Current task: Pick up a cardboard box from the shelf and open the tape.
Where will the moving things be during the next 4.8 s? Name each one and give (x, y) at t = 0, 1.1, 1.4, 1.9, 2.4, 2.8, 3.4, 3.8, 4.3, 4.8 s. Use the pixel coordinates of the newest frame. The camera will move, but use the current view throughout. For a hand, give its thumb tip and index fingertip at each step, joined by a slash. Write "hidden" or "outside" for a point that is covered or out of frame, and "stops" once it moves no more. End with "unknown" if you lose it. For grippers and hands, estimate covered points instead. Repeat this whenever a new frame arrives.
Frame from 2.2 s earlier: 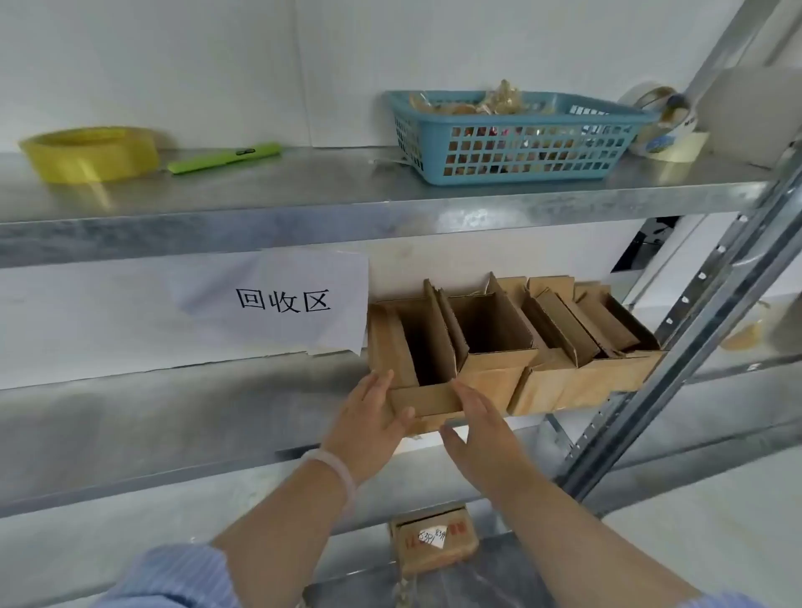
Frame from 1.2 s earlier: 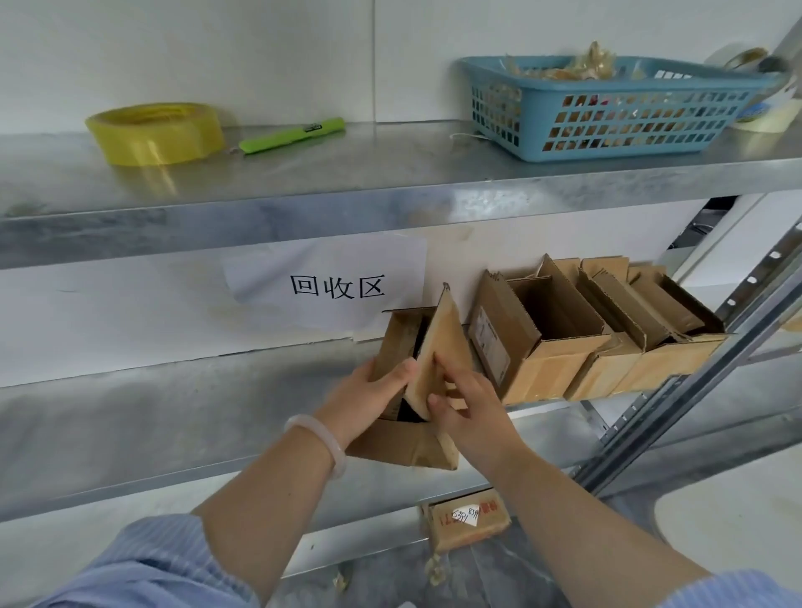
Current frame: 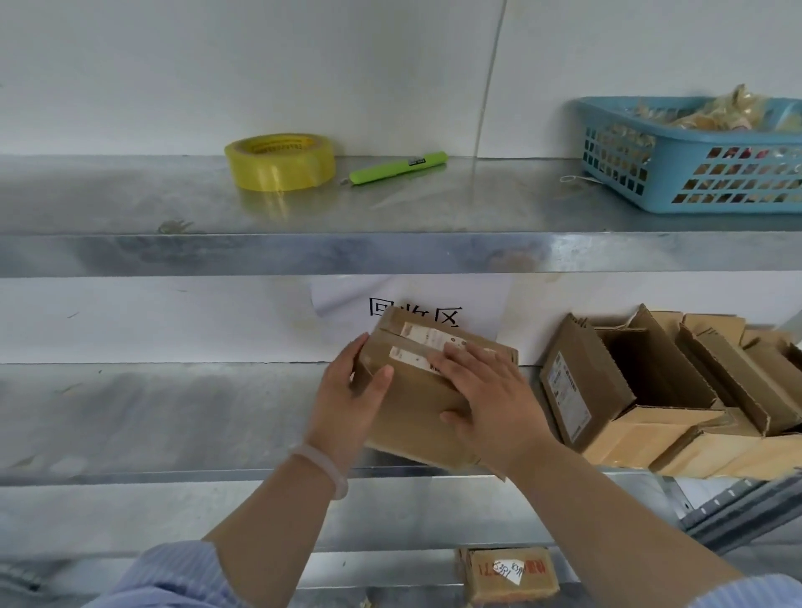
small cardboard box with white labels: (432, 391) (419, 388) (413, 387) (409, 388) (407, 386) (408, 387) (408, 388) (405, 390) (402, 390) (397, 391)
strip of yellowish used tape: hidden (354, 388) (347, 387) (342, 371) (351, 362) (351, 369) (353, 370) (350, 377) stops
left hand: (393, 362)/(376, 334) (362, 396)/(354, 397) (350, 394)/(346, 398) (321, 357)/(319, 359) (344, 360)/(353, 356) (348, 376)/(348, 369) (345, 370)/(350, 367) (348, 378)/(344, 375) (330, 356)/(338, 356) (342, 355)/(348, 364)
right hand: (444, 411)/(431, 350) (389, 401)/(386, 370) (387, 402)/(383, 373) (381, 404)/(379, 381) (375, 380)/(377, 374) (374, 381)/(379, 352) (374, 381)/(375, 353) (372, 385)/(372, 356) (372, 386)/(369, 363) (373, 372)/(370, 365)

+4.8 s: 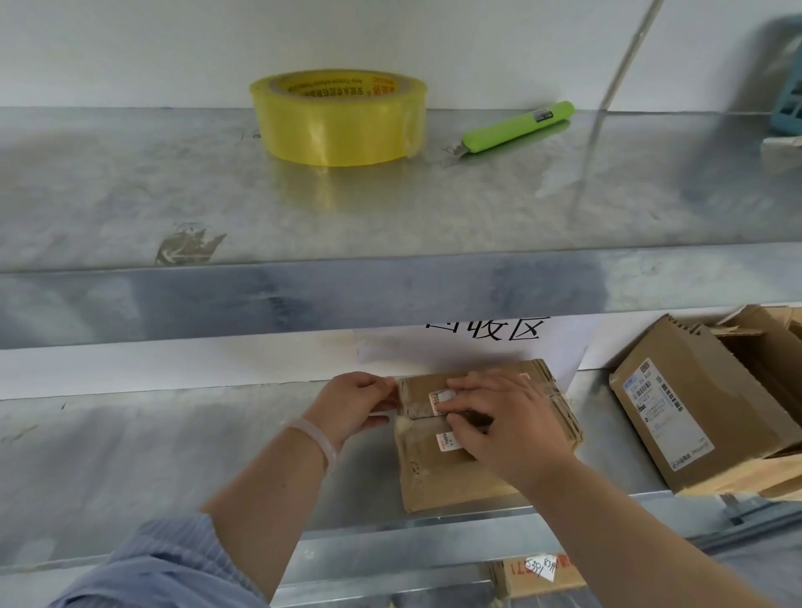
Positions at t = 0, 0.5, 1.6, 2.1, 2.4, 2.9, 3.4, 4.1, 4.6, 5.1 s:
strip of yellowish used tape: (401, 411) (398, 407) (401, 407) (400, 411) (402, 410) hidden hidden (558, 437) (554, 440) (549, 410)
left hand: (391, 380)/(398, 390) (387, 379)/(391, 383) (395, 401)/(399, 387) (387, 401)/(395, 410) (396, 403)/(394, 397) (406, 396)/(409, 372) (504, 425)/(476, 383) (510, 424)/(500, 377) (510, 420)/(500, 374) (503, 435)/(500, 393)
right hand: (451, 412)/(440, 398) (446, 413)/(439, 402) (445, 410)/(435, 398) (442, 414)/(432, 396) (441, 413)/(431, 396) (438, 405)/(424, 389) (563, 424)/(546, 415) (551, 446)/(557, 446) (539, 447)/(549, 441) (560, 406)/(546, 409)

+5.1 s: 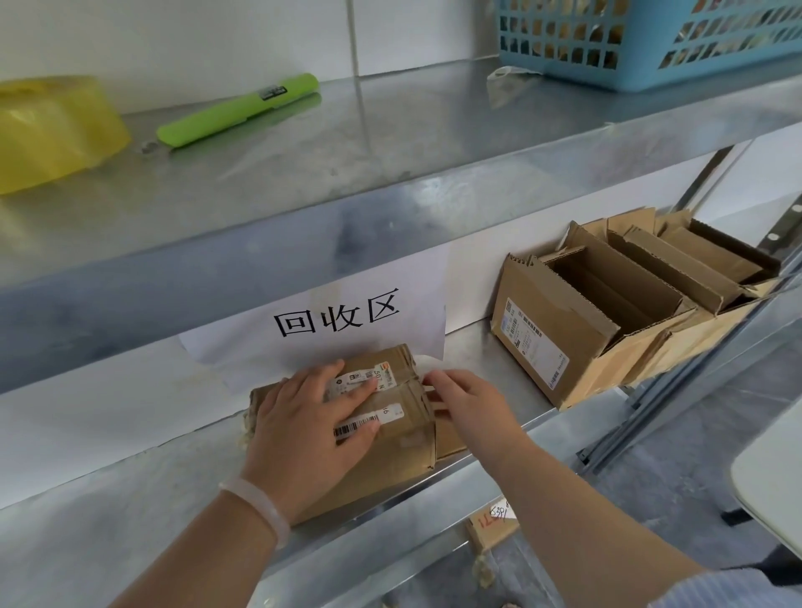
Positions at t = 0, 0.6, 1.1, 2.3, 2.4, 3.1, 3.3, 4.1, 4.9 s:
strip of yellowish used tape: (421, 377) (420, 374) (417, 367) (376, 375) (372, 378) (360, 398) (357, 394) (361, 404) (352, 412)
left hand: (374, 419)/(371, 377) (385, 402)/(370, 358) (384, 400)/(371, 358) (369, 373)/(370, 371) (373, 374)/(369, 376) (367, 388)/(353, 394) (363, 388)/(359, 382) (370, 399)/(359, 402) (352, 399)/(352, 402)
right hand: (430, 370)/(418, 378) (421, 374)/(423, 372) (421, 360)/(419, 348) (380, 365)/(373, 369) (373, 371)/(367, 373) (370, 412)/(385, 332) (370, 415)/(375, 348) (372, 426)/(364, 362) (367, 419)/(355, 364)

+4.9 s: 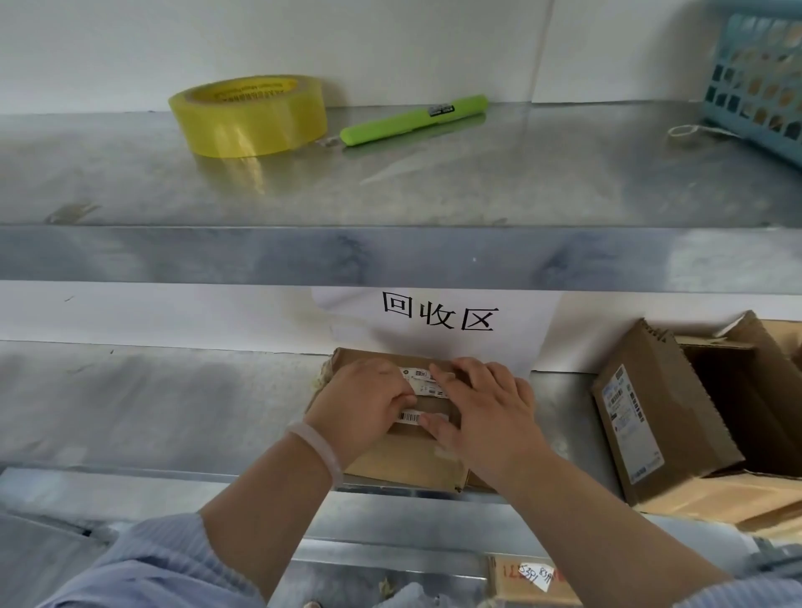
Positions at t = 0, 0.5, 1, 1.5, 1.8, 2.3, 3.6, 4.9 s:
small cardboard box with white labels: (407, 421) (404, 421) (403, 422) (402, 422) (402, 423) (397, 422) (392, 420) (389, 419)
strip of yellowish used tape: (411, 399) (406, 396) (368, 385) (384, 389) (373, 388) (353, 385) (329, 379) (314, 390)
left hand: (415, 388)/(415, 391) (408, 382)/(405, 386) (363, 370)/(361, 374) (388, 384)/(387, 373) (375, 368)/(373, 377) (360, 380)/(358, 374) (327, 369)/(328, 372) (301, 383)/(310, 388)
right hand: (419, 411)/(432, 360) (415, 412)/(421, 355) (413, 409)/(408, 363) (408, 411)/(402, 359) (404, 412)/(404, 362) (400, 415)/(402, 365) (387, 418)/(401, 382) (389, 417)/(400, 378)

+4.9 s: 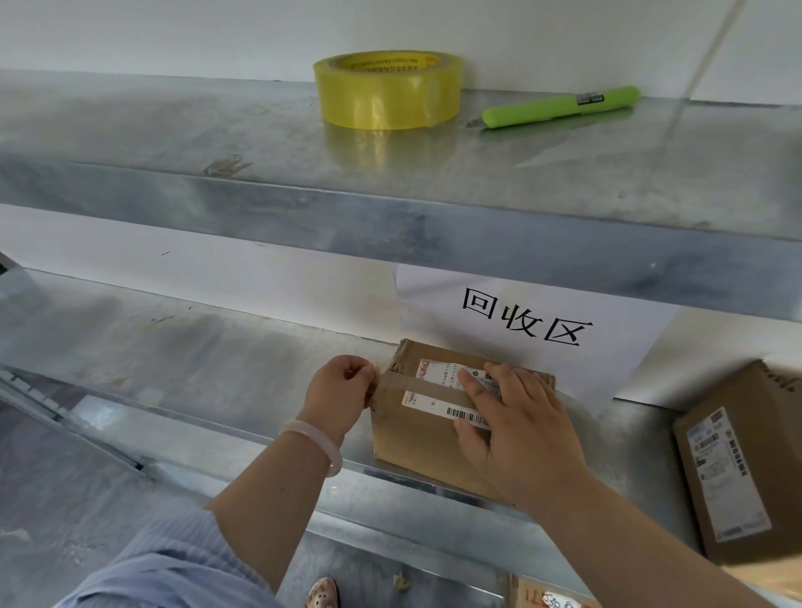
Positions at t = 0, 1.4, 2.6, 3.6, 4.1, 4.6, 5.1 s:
small cardboard box with white labels: (457, 420) (471, 415) (482, 419) (488, 424) (482, 417) (488, 450) (495, 469)
strip of yellowish used tape: (382, 376) (394, 379) (373, 358) (379, 370) stops
left hand: (369, 367)/(378, 373) (390, 378)/(397, 377) (361, 370)/(359, 345) (466, 424)/(439, 347) (379, 394)/(409, 354) (403, 400)/(404, 379) (430, 429)/(408, 351)
right hand: (461, 418)/(471, 380) (417, 406)/(419, 354) (559, 415)/(554, 393) (501, 438)/(546, 376) (622, 425)/(600, 382) (557, 473)/(567, 417) (561, 469)/(601, 405)

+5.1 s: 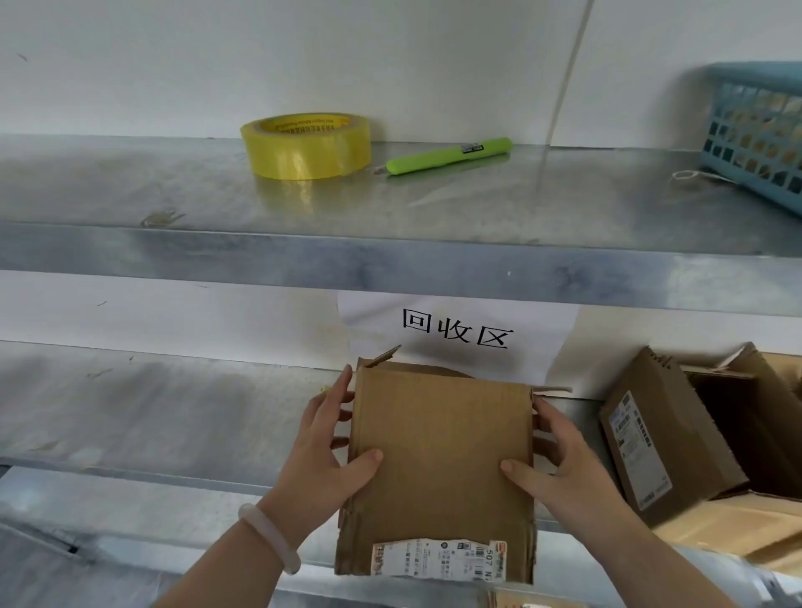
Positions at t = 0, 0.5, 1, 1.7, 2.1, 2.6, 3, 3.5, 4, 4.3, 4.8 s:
small cardboard box with white labels: (439, 470) (430, 501) (442, 507) (471, 501) (478, 496) (473, 467) (458, 474) (450, 500) (453, 484) stops
left hand: (379, 442)/(350, 370) (371, 408)/(363, 408) (355, 405)/(360, 405) (427, 447)/(383, 416) (440, 475)/(384, 398) (429, 477)/(386, 365) (422, 471)/(374, 379) (416, 485)/(389, 430) (436, 496)/(431, 443) (440, 490)/(421, 431) (413, 488)/(377, 432)
right hand: (497, 461)/(523, 398) (491, 444)/(512, 421) (495, 456)/(524, 378) (537, 433)/(557, 398) (553, 446)/(580, 397) (528, 384)/(510, 372) (518, 424)/(528, 400) (473, 528)/(479, 464) (481, 501)/(490, 445) (488, 493)/(512, 436) (509, 495)/(549, 442)

